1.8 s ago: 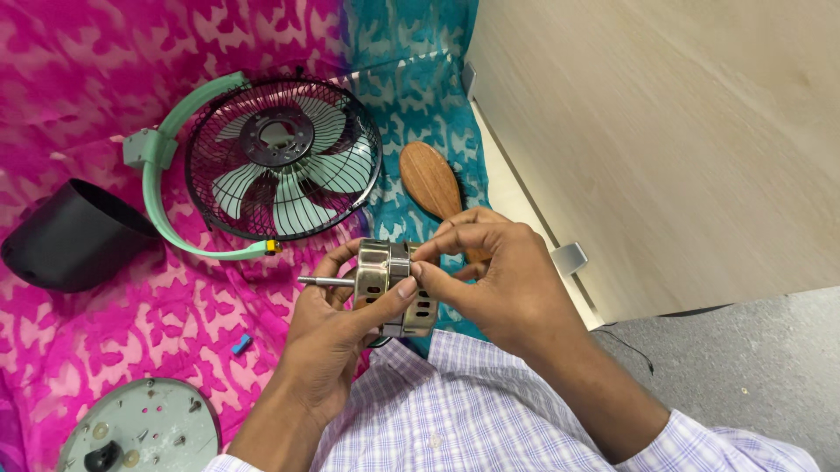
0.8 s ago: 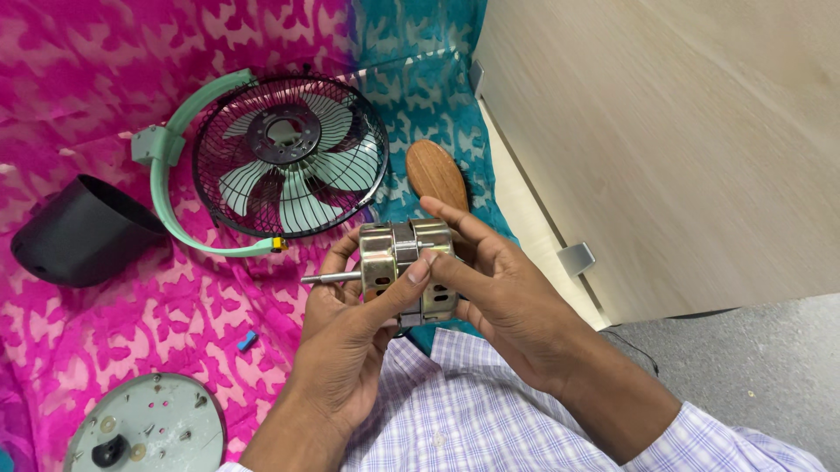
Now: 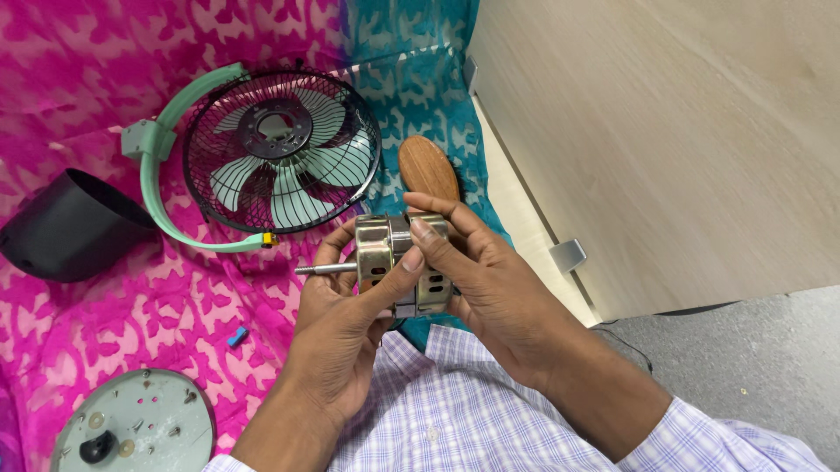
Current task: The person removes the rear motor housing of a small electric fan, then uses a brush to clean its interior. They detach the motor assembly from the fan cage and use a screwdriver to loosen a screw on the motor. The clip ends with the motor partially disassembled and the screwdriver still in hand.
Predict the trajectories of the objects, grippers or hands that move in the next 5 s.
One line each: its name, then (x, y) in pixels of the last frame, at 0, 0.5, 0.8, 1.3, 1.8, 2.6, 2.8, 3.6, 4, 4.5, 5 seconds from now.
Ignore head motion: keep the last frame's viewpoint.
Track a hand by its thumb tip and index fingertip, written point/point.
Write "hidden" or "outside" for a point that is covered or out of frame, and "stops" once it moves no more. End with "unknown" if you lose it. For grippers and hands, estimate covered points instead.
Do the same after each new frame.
left hand: (416, 263)/(369, 225) (405, 247)/(383, 218) (398, 247)/(376, 215) (395, 245)/(375, 216) (394, 248)/(371, 216) (388, 245)/(365, 216) (387, 246)/(365, 215) (374, 242)/(367, 216) (374, 243)/(369, 217) (381, 247)/(368, 221) (387, 251)/(367, 218)
right hand: (428, 226)/(408, 204) (435, 226)/(416, 198) (428, 226)/(406, 188) (435, 236)/(412, 193) (427, 233)/(403, 182) (417, 233)/(402, 185) (427, 233)/(408, 192) (412, 237)/(405, 188) (409, 241)/(402, 189) (425, 230)/(413, 202) (423, 229)/(412, 203)

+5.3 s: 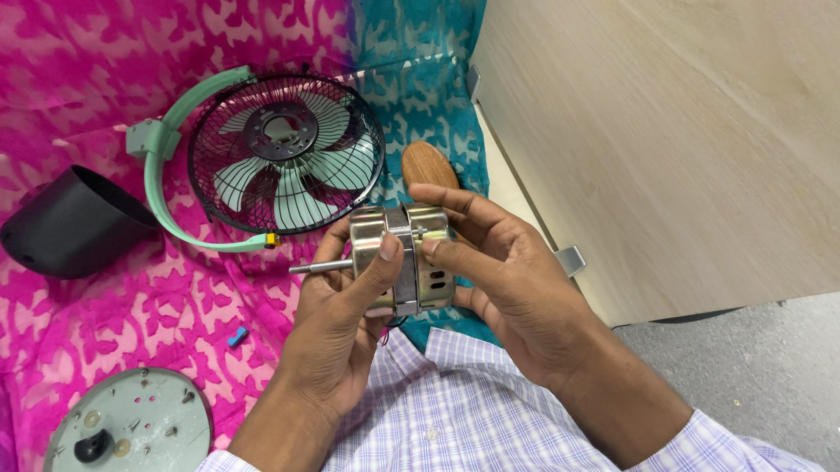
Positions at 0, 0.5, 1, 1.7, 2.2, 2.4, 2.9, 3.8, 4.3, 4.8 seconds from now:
right hand: (428, 236)/(416, 198) (427, 230)/(413, 202) (421, 238)/(411, 205) (429, 235)/(415, 207) (423, 243)/(413, 207) (428, 236)/(415, 210) (428, 241)/(413, 215) (419, 256)/(419, 238) (442, 257)/(437, 243) (429, 240)/(413, 209)

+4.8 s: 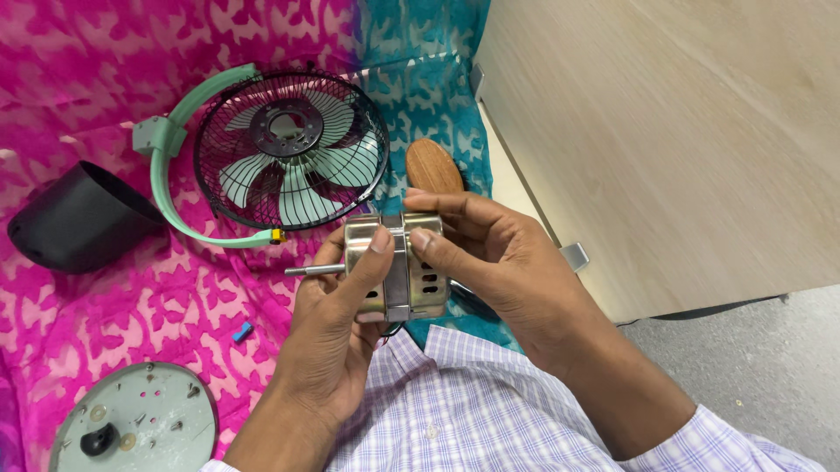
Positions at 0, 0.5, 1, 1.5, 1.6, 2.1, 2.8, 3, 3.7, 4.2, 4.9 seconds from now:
metal fan motor: (395, 266) (389, 266) (389, 269) (391, 269) (390, 269) (373, 275) (360, 282) (355, 286) stops
black-handled screwdriver: (470, 302) (470, 302) (470, 302) (470, 302) (470, 302) (470, 302) (436, 265) (433, 266) (451, 260) (453, 297) (440, 291)
small metal nut: hidden (413, 232) hidden hidden hidden (432, 222) (438, 228) stops
long metal screw: hidden (392, 231) hidden hidden hidden (373, 240) hidden hidden hidden hidden hidden
left hand: (382, 244)/(378, 225) (377, 236)/(377, 224) (377, 246)/(376, 231) (377, 245)/(376, 233) (377, 247)/(376, 231) (357, 251)/(361, 246) (368, 262)/(336, 246) (393, 278)/(343, 256) (391, 305)/(345, 252) (390, 310)/(354, 259) (387, 307)/(352, 257)
right hand: (423, 238)/(408, 207) (427, 242)/(409, 210) (421, 242)/(407, 211) (423, 248)/(408, 227) (421, 247)/(409, 230) (439, 230)/(439, 231) (443, 264)/(443, 247) (439, 283)/(441, 259) (440, 283)/(441, 257) (469, 316)/(462, 285) (452, 308)/(445, 276)

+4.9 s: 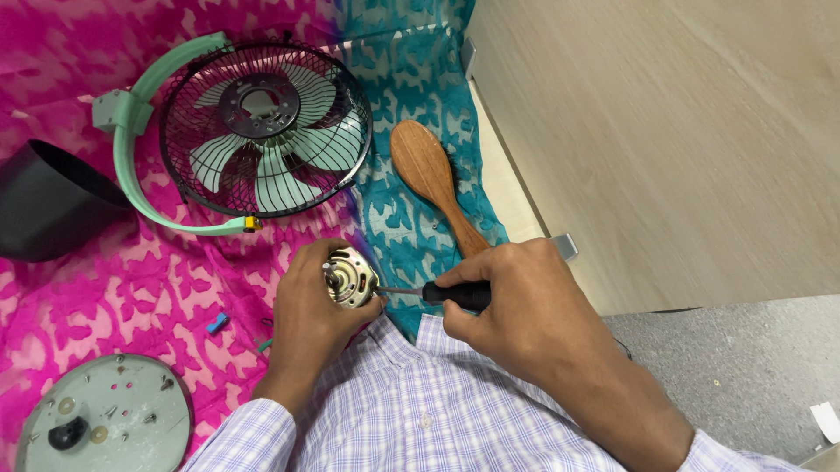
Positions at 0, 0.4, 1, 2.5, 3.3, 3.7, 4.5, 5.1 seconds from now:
black-handled screwdriver: (444, 292) (423, 255) (431, 251) (448, 249) (449, 255) (445, 256) (448, 256) (472, 247)
left hand: (377, 300)/(343, 248) (379, 300)/(341, 248) (379, 300)/(341, 245) (382, 298)/(362, 247) (382, 299)/(363, 246) (382, 298)/(362, 246) (383, 297)/(363, 246) (392, 275)/(376, 246)
right hand: (448, 306)/(441, 273) (409, 277)/(416, 236) (413, 272)/(428, 233) (436, 254)/(449, 214) (437, 258)/(453, 217) (434, 259)/(448, 217) (435, 258)/(452, 215) (475, 240)/(494, 194)

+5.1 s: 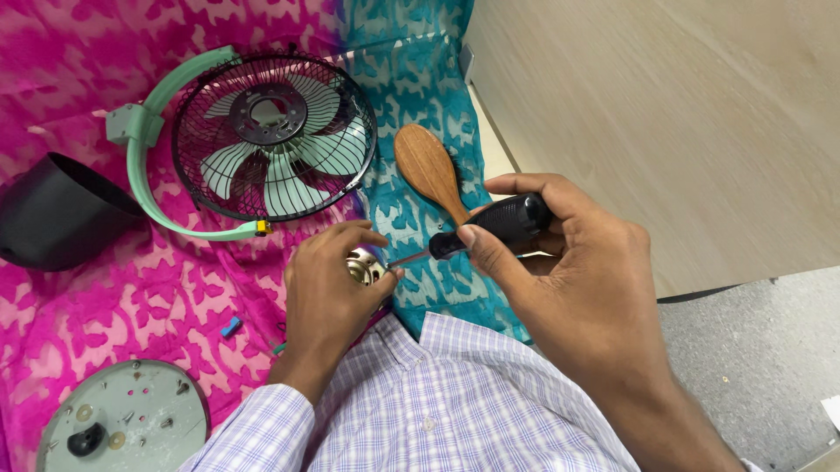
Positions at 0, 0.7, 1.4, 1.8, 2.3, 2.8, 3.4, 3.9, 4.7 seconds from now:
black-handled screwdriver: (470, 235) (518, 245) (454, 218) (478, 222) (461, 220) (452, 210) (438, 213) (419, 207) (409, 211)
long metal screw: (388, 266) (411, 244) (432, 242) (444, 241) (444, 241) (444, 241) hidden hidden hidden
left hand: (396, 274)/(380, 247) (411, 224)/(408, 227) (378, 218)/(359, 199) (345, 255)/(314, 245) (385, 305)/(348, 238) (397, 303)/(347, 241) (377, 308)/(362, 246) (376, 315)/(370, 249) (388, 308)/(363, 231)
right hand: (475, 233)/(491, 189) (578, 216)/(560, 236) (421, 232)/(431, 242) (459, 226)/(464, 224) (439, 227)/(457, 231) (469, 185)/(475, 177) (436, 197)/(451, 182) (402, 210)/(425, 188) (417, 207)/(367, 155)

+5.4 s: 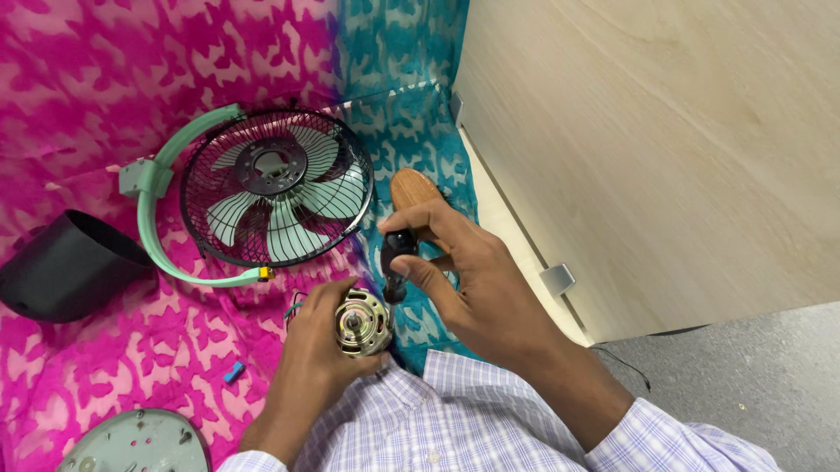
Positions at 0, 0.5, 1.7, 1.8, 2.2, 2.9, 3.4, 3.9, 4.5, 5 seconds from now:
black-handled screwdriver: (396, 266) (387, 268) (365, 266) (361, 272) (378, 270) (374, 268) (367, 263) (374, 270) (371, 271) (366, 282)
left hand: (383, 363)/(355, 277) (399, 336)/(356, 278) (394, 332)/(359, 276) stops
right hand: (395, 265)/(387, 231) (378, 268)/(363, 229) (364, 275)/(333, 227) (369, 281)/(336, 230) (358, 287)/(345, 256) (361, 287)/(338, 232) (350, 280)/(329, 235) (352, 290)/(342, 247) (366, 282)/(339, 235) (342, 302)/(333, 270)

